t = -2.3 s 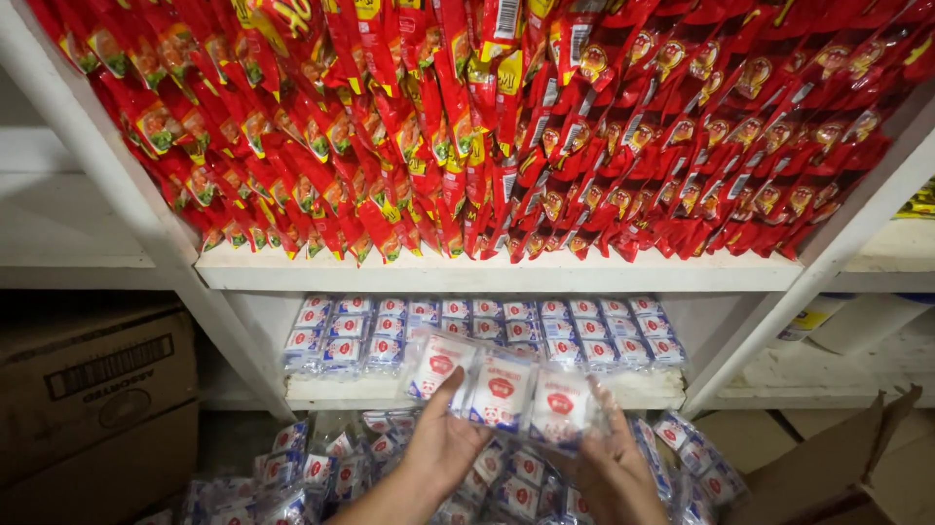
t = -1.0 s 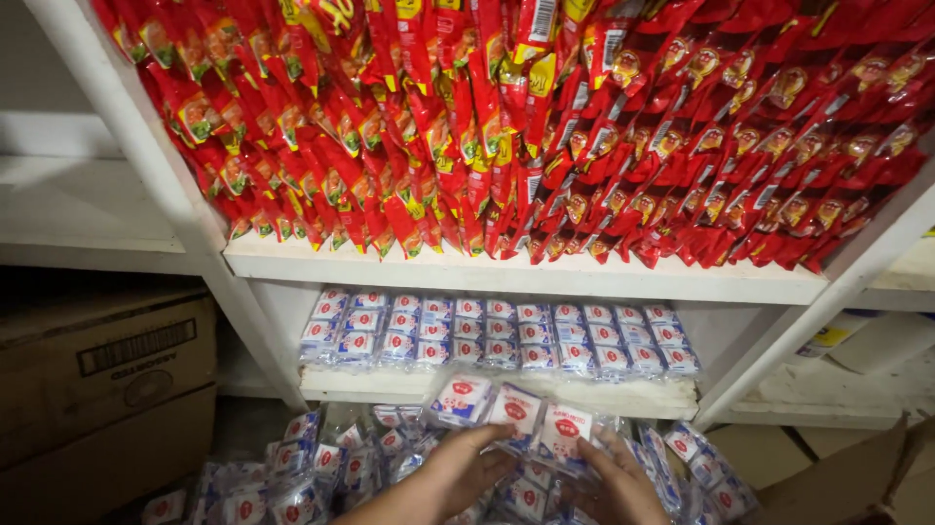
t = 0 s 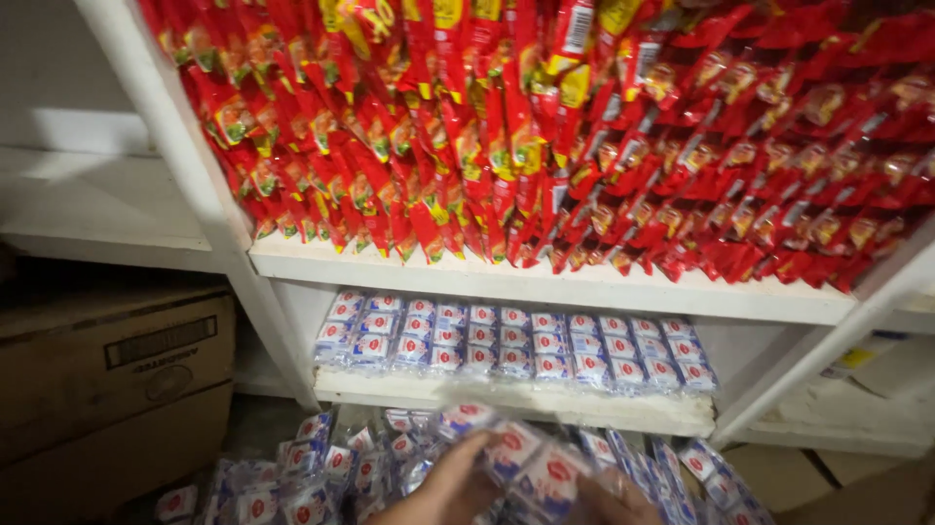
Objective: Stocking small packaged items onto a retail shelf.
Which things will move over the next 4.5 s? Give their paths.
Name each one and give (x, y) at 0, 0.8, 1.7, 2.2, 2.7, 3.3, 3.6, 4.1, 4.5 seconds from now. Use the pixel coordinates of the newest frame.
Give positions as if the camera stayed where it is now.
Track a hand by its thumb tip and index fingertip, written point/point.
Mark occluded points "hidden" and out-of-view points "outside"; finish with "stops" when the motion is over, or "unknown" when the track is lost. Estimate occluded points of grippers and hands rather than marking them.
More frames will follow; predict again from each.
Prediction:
three-sachet strip of white and blue seasoning: (508, 452) (423, 394) (418, 319) stops
three-sachet strip of white and blue seasoning: hidden hidden hidden hidden (503, 420) (566, 395) (578, 397) (585, 403) (550, 368)
left hand: (491, 436)/(505, 435) (403, 384)/(394, 361) (395, 458)/(390, 413) unknown

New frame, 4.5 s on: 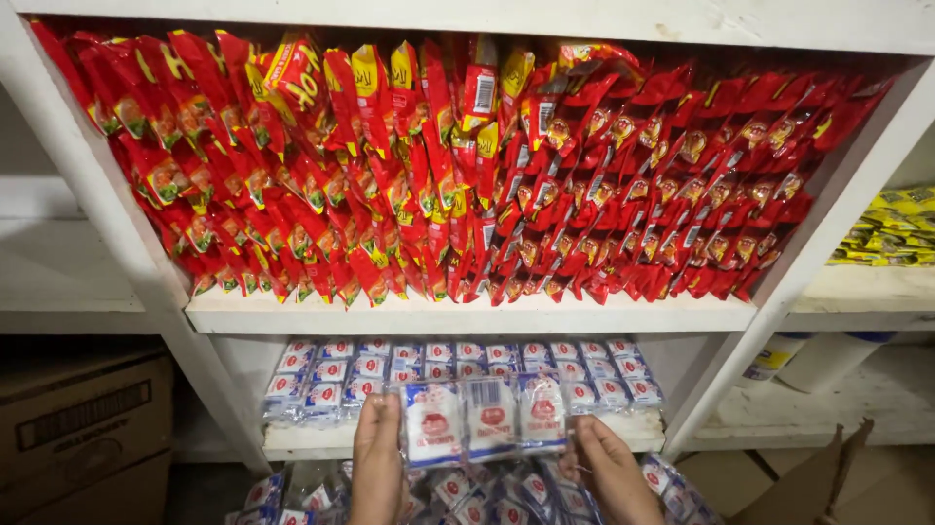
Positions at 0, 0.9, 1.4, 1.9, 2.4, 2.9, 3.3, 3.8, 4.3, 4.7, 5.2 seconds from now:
three-sachet strip of white and blue seasoning: (489, 417) (483, 420) (496, 425) (515, 425) (492, 494) (504, 507) (507, 502) (509, 495) (502, 500) (502, 505) (499, 509)
left hand: (389, 400)/(404, 407) (378, 405)/(389, 412) (395, 410)/(405, 417) (428, 407)/(434, 418) (488, 457)/(481, 443) (467, 442)/(470, 439) (460, 433)/(470, 422) (448, 430)/(451, 417) (462, 434)/(463, 428) (449, 418)/(468, 427) (456, 425)/(481, 427)
right hand: (588, 423)/(567, 430) (599, 427)/(584, 425) (593, 426)/(591, 426) (604, 421)/(598, 420) (490, 513)/(490, 485) (501, 491)/(499, 457) (504, 481)/(503, 446) (509, 477)/(509, 451) (503, 485)/(505, 451) (501, 475)/(500, 445) (499, 466)/(494, 442)

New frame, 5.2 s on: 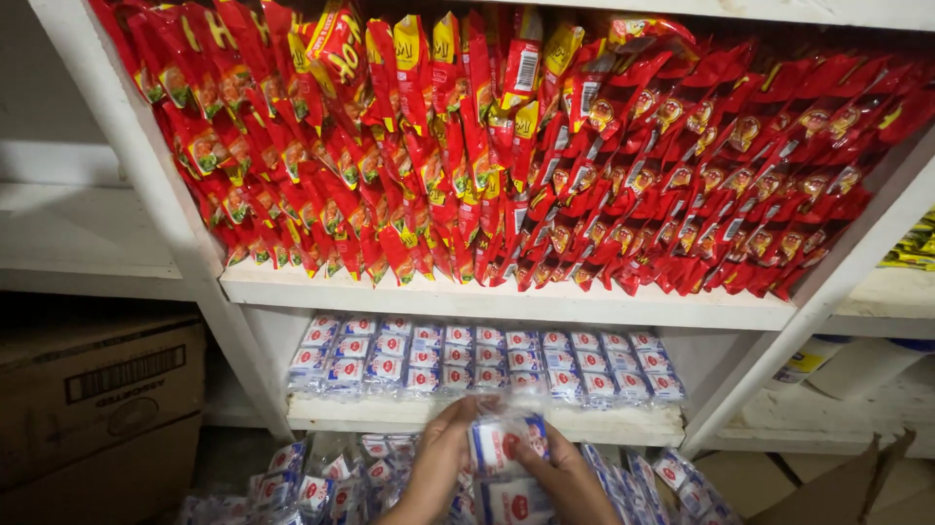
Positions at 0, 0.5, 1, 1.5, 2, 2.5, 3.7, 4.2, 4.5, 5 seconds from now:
three-sachet strip of white and blue seasoning: (514, 489) (509, 491) (522, 476) (552, 466) (552, 472) (545, 437) (487, 442) (472, 455) (444, 475) (414, 395)
left hand: (474, 404)/(499, 407) (468, 407)/(484, 406) (481, 427)/(480, 410) (527, 504)/(534, 468) outside/(535, 505) (500, 471)/(494, 435) (429, 410)/(430, 376) (428, 414)/(434, 398) (428, 411)/(422, 390) (412, 403)/(409, 391)
right hand: (515, 447)/(511, 422) (517, 441)/(507, 428) (549, 435)/(538, 423) (579, 418)/(564, 412) (578, 420)/(562, 416) (619, 411)/(602, 411) (560, 437)/(560, 437) (556, 455)/(561, 464) unknown

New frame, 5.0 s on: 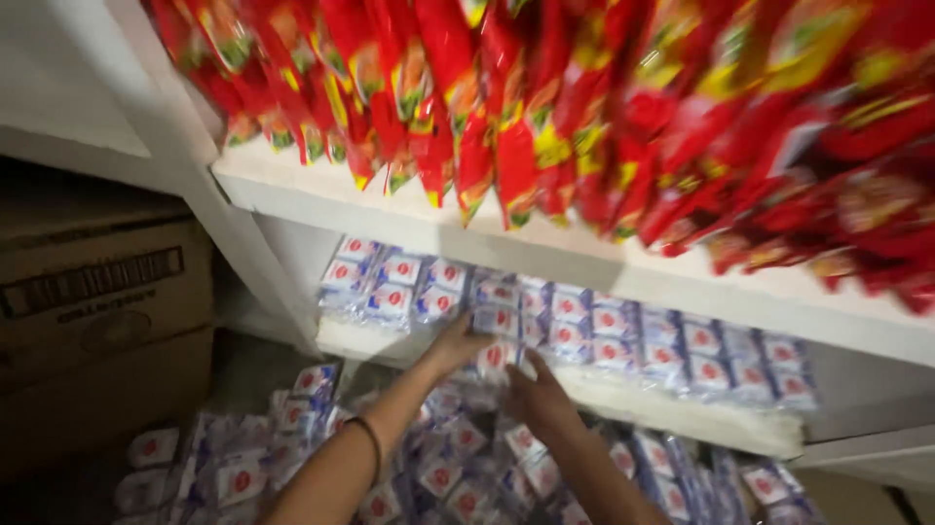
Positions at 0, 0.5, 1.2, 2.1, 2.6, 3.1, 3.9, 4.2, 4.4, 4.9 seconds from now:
three-sachet strip of white and blue seasoning: (497, 332) (497, 334) (508, 307) stops
three-sachet strip of white and blue seasoning: hidden hidden hidden (554, 478) outside outside outside (623, 475) (626, 496) (590, 480)
left hand: (493, 340)/(489, 323) (479, 353)/(489, 329) (459, 371)/(488, 339) (539, 473)/(543, 438) (739, 524)/(714, 494) (689, 512)/(663, 473) (551, 398)/(576, 403) (601, 472)/(599, 446) outside/(617, 504) (577, 516)/(564, 476)
right hand: (515, 374)/(525, 352) (498, 360)/(521, 326) (507, 366)/(503, 326) (538, 474)/(539, 451) (736, 499)/(710, 489) (729, 473)/(718, 477) (629, 467)/(610, 446) (663, 455)/(622, 446) (689, 465)/(648, 446) (690, 452)/(673, 454)

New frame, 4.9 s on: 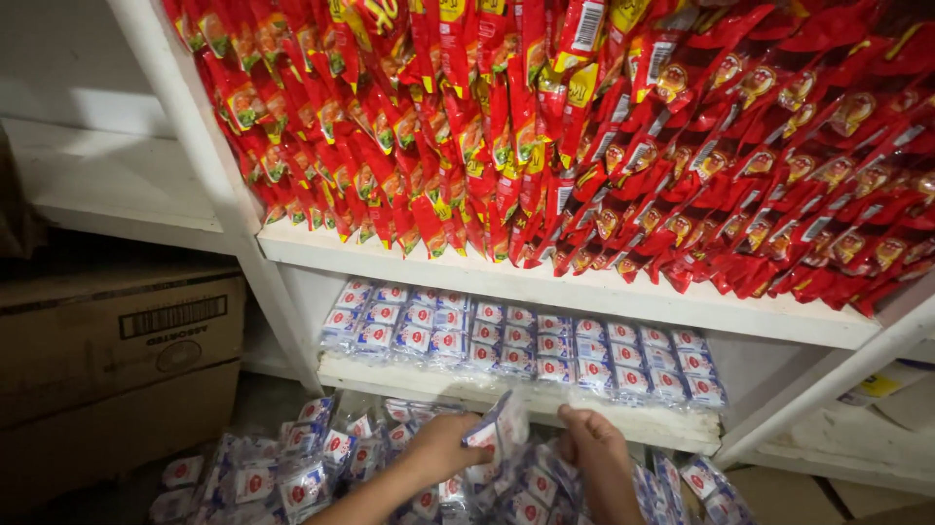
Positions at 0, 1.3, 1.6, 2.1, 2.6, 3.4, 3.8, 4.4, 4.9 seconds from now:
three-sachet strip of white and blue seasoning: (500, 435) (505, 479) (509, 478) (529, 460) (550, 458) (530, 463) (527, 435) (490, 352) (486, 352)
left hand: (489, 459)/(482, 436) (508, 418)/(507, 416) (491, 394)/(497, 397) (516, 416)/(514, 380) (536, 444)/(533, 449) (525, 455)/(530, 462) (523, 453)/(527, 437) (469, 406)/(472, 349) (438, 377)/(463, 358)
right hand: (573, 409)/(566, 417) (511, 465)/(511, 438) (513, 461)/(510, 432) (556, 414)/(551, 412) (565, 405)/(552, 398) (543, 448)/(524, 449) (527, 439)/(527, 425) (488, 396)/(507, 352) (499, 394)/(491, 365)

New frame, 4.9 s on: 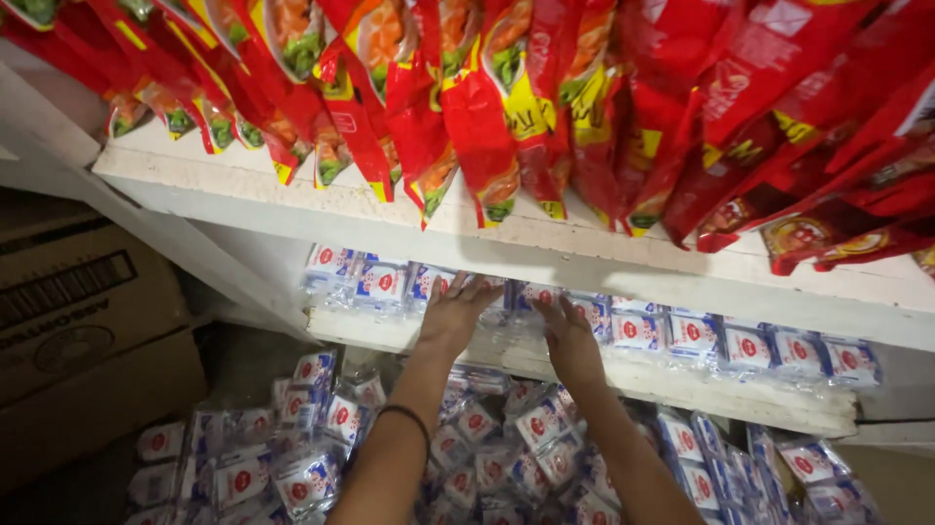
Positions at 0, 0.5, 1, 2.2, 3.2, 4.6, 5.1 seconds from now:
three-sachet strip of white and blue seasoning: (538, 300) (556, 289) stops
three-sachet strip of white and blue seasoning: (552, 440) (552, 440) (544, 431) outside outside outside outside
left hand: (469, 311)/(500, 287) (505, 386)/(519, 366) (524, 414)/(518, 393) (705, 457)/(707, 413) (650, 432)/(704, 419) outside outside/(747, 502)
right hand: (547, 334)/(538, 299) (541, 376)/(536, 343) (531, 425)/(547, 357) (886, 459)/(851, 486) outside/(834, 435) outside/(794, 462) (874, 486)/(787, 439)

